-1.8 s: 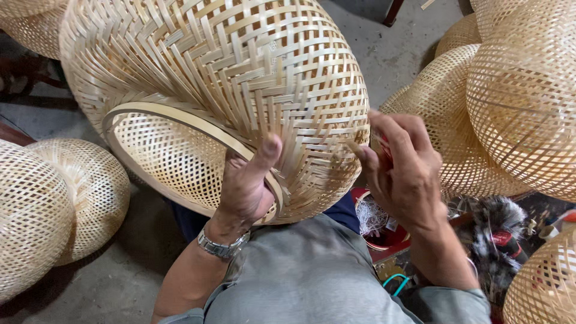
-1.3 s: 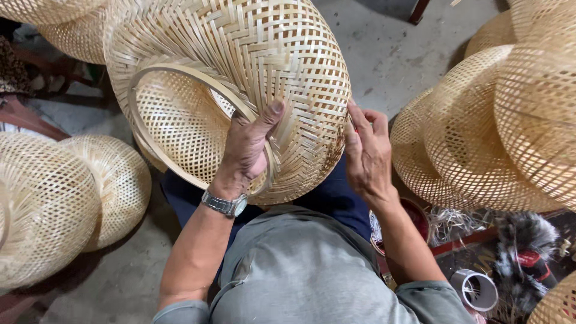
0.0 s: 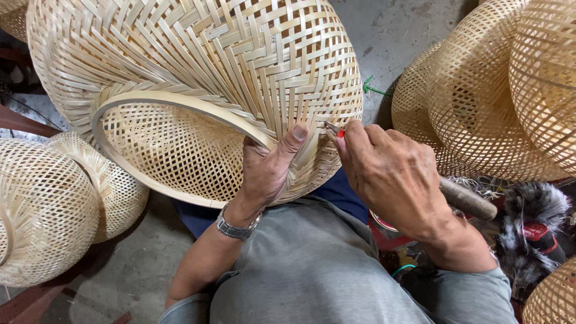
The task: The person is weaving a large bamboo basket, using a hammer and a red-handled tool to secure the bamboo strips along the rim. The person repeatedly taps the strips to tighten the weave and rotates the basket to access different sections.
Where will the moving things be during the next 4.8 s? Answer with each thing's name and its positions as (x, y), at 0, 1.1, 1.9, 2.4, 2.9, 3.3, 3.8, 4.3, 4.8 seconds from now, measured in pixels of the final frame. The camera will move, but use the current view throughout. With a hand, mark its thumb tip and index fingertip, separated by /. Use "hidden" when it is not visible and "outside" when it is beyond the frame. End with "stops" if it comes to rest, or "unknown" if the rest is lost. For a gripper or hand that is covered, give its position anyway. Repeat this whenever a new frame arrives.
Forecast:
large woven bamboo basket: (198, 86) (201, 84) (204, 83) (198, 81) (200, 81) (199, 81) (201, 84) (201, 85) (207, 73)
long-handled pointed tool with red grip: (341, 133) (353, 137) (350, 137) (354, 133) (366, 122) (401, 153) (380, 151) (371, 144) (356, 147)
left hand: (301, 132)/(305, 117) (304, 129)/(308, 118) (312, 137)/(317, 128) (310, 134)/(313, 120) (314, 132)/(319, 121) (299, 150)/(306, 146) (276, 118)/(285, 115) (277, 125)/(287, 119) (254, 98)/(244, 79)
right hand: (338, 144)/(356, 143) (347, 142)/(363, 139) (366, 146)/(380, 122) (349, 140)/(361, 126) (363, 126)/(364, 133) (362, 140)/(369, 118) (338, 142)/(349, 121) (331, 139)/(338, 121) (315, 140)/(326, 115)

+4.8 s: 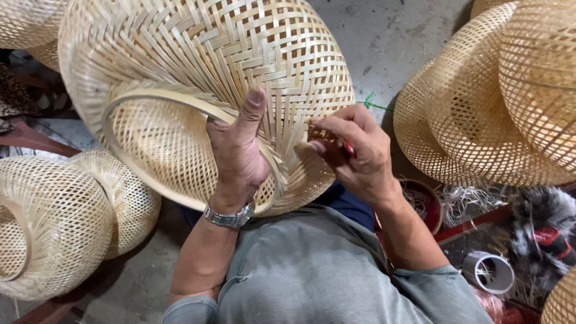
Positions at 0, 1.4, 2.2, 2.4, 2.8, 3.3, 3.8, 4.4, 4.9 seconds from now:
large woven bamboo basket: (209, 86) (215, 101) stops
long-handled pointed tool with red grip: (348, 148) (327, 144) (328, 141) (330, 139) (334, 139) (338, 137) (332, 141) (322, 141) (325, 145)
left hand: (251, 106)/(243, 90) (271, 130)/(258, 109) (275, 136)/(266, 114) (274, 135)/(269, 115) (291, 145)/(286, 132) (294, 137)/(288, 120) (294, 138)/(287, 121) (295, 141)/(288, 121) (296, 144)/(290, 126)
right hand: (311, 144)/(318, 120) (329, 156)/(333, 128) (331, 158)/(339, 124) (330, 153)/(339, 124) (339, 152)/(346, 134) (340, 147)/(348, 135) (332, 151)/(338, 129) (325, 158)/(329, 129) (329, 158)/(330, 132)

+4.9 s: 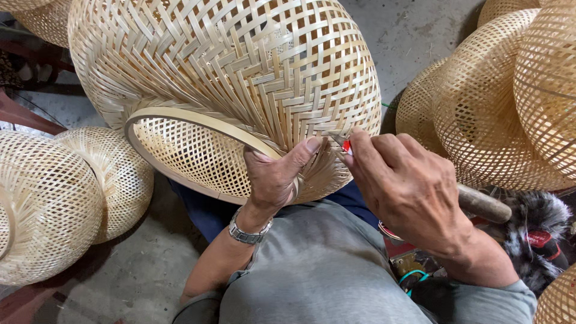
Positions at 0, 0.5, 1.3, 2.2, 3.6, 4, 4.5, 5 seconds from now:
long-handled pointed tool with red grip: (347, 145) (346, 142) (365, 140) (365, 142) (372, 152) (369, 150) (371, 154) (358, 156)
left hand: (314, 142)/(308, 122) (315, 142)/(311, 124) (302, 133)/(294, 107) (308, 145)/(301, 115) (287, 148)/(310, 129) (286, 151)/(311, 129) (290, 151)/(310, 131) (292, 153)/(313, 132)
right hand: (350, 159)/(355, 132) (349, 161)/(358, 130) (362, 151)/(371, 127) (368, 163)/(379, 138) (371, 167)/(376, 140) (371, 167)/(376, 136) (372, 170)/(379, 141) (363, 172)/(366, 143)

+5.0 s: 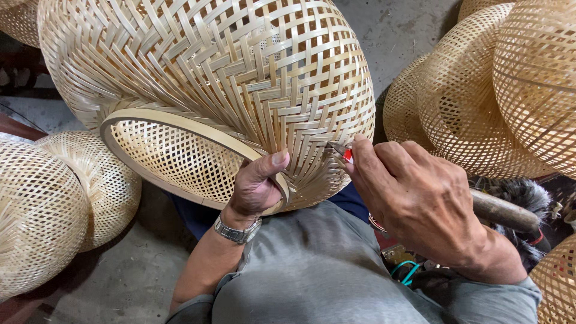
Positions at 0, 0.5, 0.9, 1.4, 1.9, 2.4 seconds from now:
long-handled pointed tool with red grip: (347, 155) (347, 153) (345, 153) (385, 165) (403, 144) (382, 156)
left hand: (282, 155)/(302, 133) (283, 154)/(307, 134) (278, 150)/(305, 133) (273, 150)/(304, 129) (272, 150)/(299, 134) (268, 150)/(295, 130)
right hand: (353, 170)/(354, 142) (354, 170)/(359, 137) (349, 163)/(354, 133) (357, 151)/(369, 127) (362, 138)/(365, 126) (356, 147)/(357, 128)

